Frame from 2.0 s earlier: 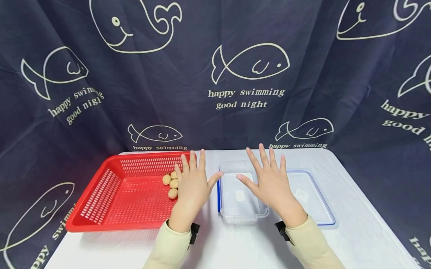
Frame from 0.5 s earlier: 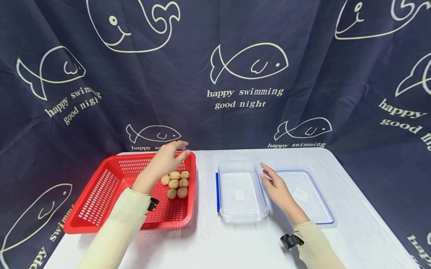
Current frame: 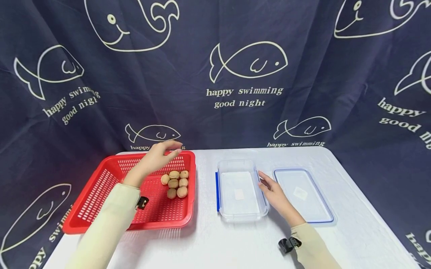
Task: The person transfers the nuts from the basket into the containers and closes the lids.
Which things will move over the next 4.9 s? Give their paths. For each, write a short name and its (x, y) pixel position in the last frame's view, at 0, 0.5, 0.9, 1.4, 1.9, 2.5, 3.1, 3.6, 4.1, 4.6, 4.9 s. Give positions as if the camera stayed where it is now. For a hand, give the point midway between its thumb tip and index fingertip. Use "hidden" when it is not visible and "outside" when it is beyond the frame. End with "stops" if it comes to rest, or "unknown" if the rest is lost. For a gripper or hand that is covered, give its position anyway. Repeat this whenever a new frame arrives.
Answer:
tan walnut: (165, 179) (165, 179) (165, 179) (165, 179) (165, 179) (165, 179) (165, 178) (163, 173) (163, 170) (169, 166) (171, 164)
left hand: (184, 149) (175, 153) (166, 158) (165, 169) (167, 178) (170, 180) (169, 180) (168, 174) (168, 171) (172, 167) (176, 165)

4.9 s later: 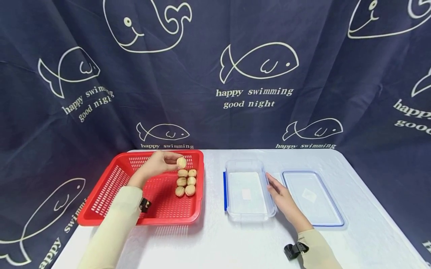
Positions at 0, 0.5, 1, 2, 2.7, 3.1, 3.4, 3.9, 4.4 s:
tan walnut: (181, 162) (190, 159) (204, 155) (246, 162) (258, 186) (260, 195) (260, 203) (261, 207) (263, 208)
left hand: (185, 163) (193, 160) (208, 156) (250, 163) (263, 187) (264, 197) (266, 204) (266, 209) (266, 208)

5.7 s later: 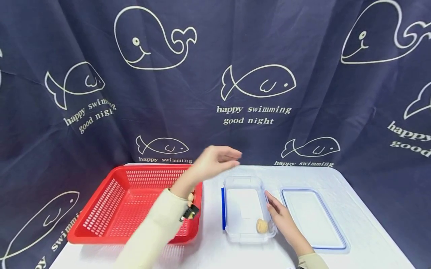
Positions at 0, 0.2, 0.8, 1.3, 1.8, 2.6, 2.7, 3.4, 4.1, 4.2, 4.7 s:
tan walnut: (181, 187) (181, 187) (181, 187) (181, 187) (181, 188) (181, 187) (181, 185) (187, 173) (207, 167) (211, 167) (235, 170)
left hand: (244, 162) (216, 156) (182, 174) (181, 185) (182, 190) (183, 188) (182, 186) (188, 174) (209, 169) (213, 169) (236, 173)

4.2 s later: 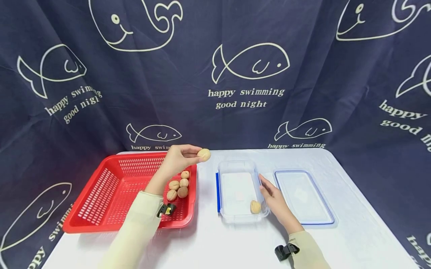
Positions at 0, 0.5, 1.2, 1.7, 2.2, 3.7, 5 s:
tan walnut: (203, 155) (227, 157) (249, 174) (252, 185) (252, 193) stops
left hand: (205, 156) (229, 159) (252, 176) (254, 188) (256, 194) (255, 187) (231, 140)

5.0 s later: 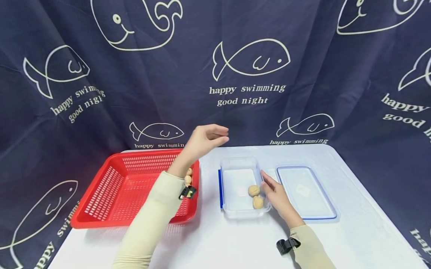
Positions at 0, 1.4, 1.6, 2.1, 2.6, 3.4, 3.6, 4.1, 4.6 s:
tan walnut: (177, 182) (177, 182) (177, 182) (176, 181) (177, 181) (180, 168) (184, 165) (194, 159) (212, 160)
left hand: (233, 136) (181, 169) (180, 174) (180, 180) (180, 181) (183, 169) (187, 166) (197, 160) (215, 160)

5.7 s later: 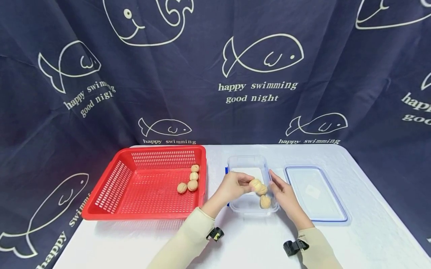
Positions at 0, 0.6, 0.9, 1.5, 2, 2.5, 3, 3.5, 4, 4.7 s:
tan walnut: (255, 185) (260, 204) stops
left hand: (259, 186) (263, 205) (263, 207) (267, 207) (266, 185) (247, 150) (202, 142) (196, 156) (197, 166) (198, 171)

